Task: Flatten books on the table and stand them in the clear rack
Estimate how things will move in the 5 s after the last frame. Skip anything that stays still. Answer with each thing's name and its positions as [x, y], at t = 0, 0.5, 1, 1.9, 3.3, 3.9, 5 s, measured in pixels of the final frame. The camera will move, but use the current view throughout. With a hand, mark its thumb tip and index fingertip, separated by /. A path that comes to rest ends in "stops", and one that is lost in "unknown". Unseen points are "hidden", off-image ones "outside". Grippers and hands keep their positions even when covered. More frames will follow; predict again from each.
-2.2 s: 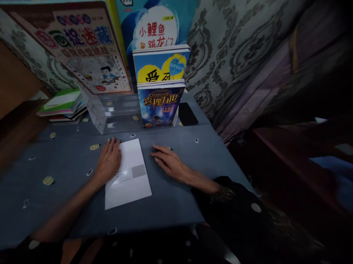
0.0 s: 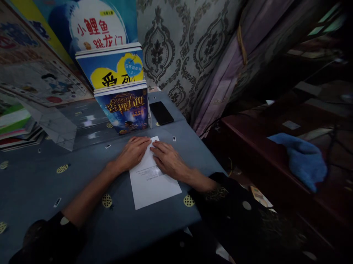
thin white booklet: [151, 170] [150, 170] [150, 170] [149, 170] [149, 171] [148, 174] [145, 157]
left hand: [146, 148]/[153, 143] [151, 143]/[158, 137] [151, 144]/[158, 138] [150, 146]/[160, 140] [151, 150]/[163, 148] [153, 154]/[165, 151] [150, 139]/[156, 133]
right hand: [154, 156]/[148, 149] [156, 151]/[150, 144] [158, 148]/[153, 140] [161, 152]/[155, 143] [164, 165]/[157, 155] [167, 210]/[159, 170] [166, 175]/[160, 163]

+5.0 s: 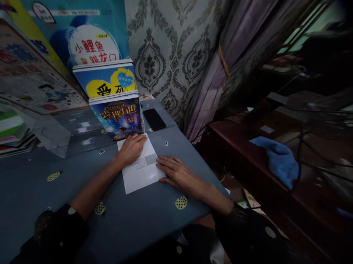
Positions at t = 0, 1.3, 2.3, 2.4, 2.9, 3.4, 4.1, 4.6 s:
thin white booklet: [138, 162] [140, 160] [138, 161] [137, 160] [136, 161] [137, 160] [142, 178] [144, 179]
left hand: [143, 144]/[149, 139] [152, 170]/[163, 164] [150, 189]/[161, 178] [145, 193]/[156, 181] [117, 211]/[133, 193] [118, 209]/[132, 192] [125, 215]/[135, 202] [134, 220]/[137, 201]
right hand: [159, 179]/[153, 167] [159, 178]/[163, 170] [162, 185]/[154, 169] [162, 185]/[154, 171] [155, 189]/[147, 177] [124, 175]/[115, 168] [121, 179]/[113, 165] [133, 163]/[127, 151]

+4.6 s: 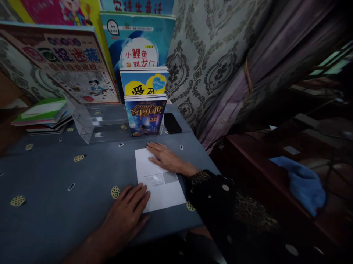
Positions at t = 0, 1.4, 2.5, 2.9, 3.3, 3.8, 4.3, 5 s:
thin white booklet: [158, 176] [154, 172] [159, 162] [160, 158] stops
left hand: [147, 210]/[151, 194] [147, 156]/[142, 156] [140, 181]/[153, 179] [146, 175]/[155, 174] [146, 175]/[155, 172] [142, 156]/[146, 149] [145, 149]/[145, 142] [143, 148]/[144, 142]
right hand: [149, 159]/[144, 147] [173, 146]/[170, 143] [173, 183]/[168, 182] [165, 172]/[159, 164] [163, 166]/[157, 159] [163, 165]/[156, 158] [157, 160]/[152, 151] [156, 147]/[152, 139]

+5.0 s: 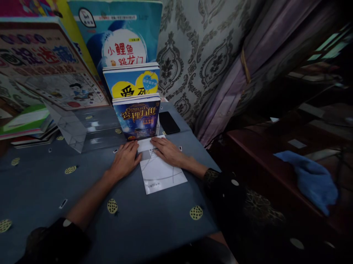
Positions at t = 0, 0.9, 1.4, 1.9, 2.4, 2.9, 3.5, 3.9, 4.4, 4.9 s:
thin white booklet: [159, 163] [156, 163] [154, 161] [153, 159] [155, 158] [156, 162] [154, 165] [107, 120] [63, 62] [76, 78]
left hand: [140, 153]/[140, 146] [159, 151]/[161, 143] [170, 155]/[173, 150] [176, 177]/[184, 171] [175, 199]/[187, 187] [141, 152]/[141, 144] [138, 169]/[145, 161] [41, 135]/[65, 130] outside/[7, 54] unknown
right hand: [153, 150]/[148, 142] [165, 137]/[159, 135] [164, 138]/[159, 136] [162, 143]/[159, 137] [161, 148]/[159, 139] [162, 160]/[158, 150] [163, 157]/[162, 147] [107, 126]/[114, 129] [54, 51]/[60, 62] [78, 73]/[74, 74]

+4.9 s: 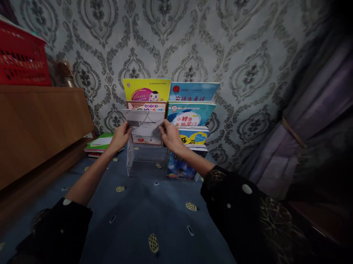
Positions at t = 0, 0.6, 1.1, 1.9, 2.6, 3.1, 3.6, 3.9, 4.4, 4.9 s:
thin white booklet: [145, 124] [145, 129] stops
green and white book: [101, 142] [101, 142] [101, 142] [101, 142] [104, 141] [105, 142] [105, 142] [105, 146] [101, 147] [95, 161]
right hand: [160, 127]/[157, 127] [157, 135]/[158, 124] [157, 135]/[158, 120] [155, 162]/[149, 160] [152, 202]/[147, 206] stops

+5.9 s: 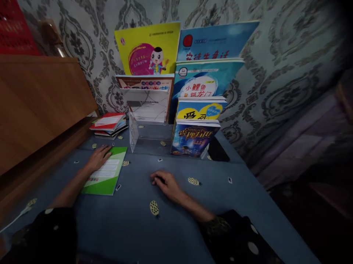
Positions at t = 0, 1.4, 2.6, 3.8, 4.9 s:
green and white book: [105, 169] [178, 206] [201, 201] [201, 202] [201, 204]
left hand: [110, 152]/[111, 147] [155, 181]/[165, 173] [164, 169]/[173, 167] [197, 170]/[210, 168] [198, 170]/[212, 169]
right hand: [155, 178]/[149, 180] [189, 190]/[183, 184] [211, 179]/[203, 173] [213, 179]/[205, 172] [213, 182]/[204, 173]

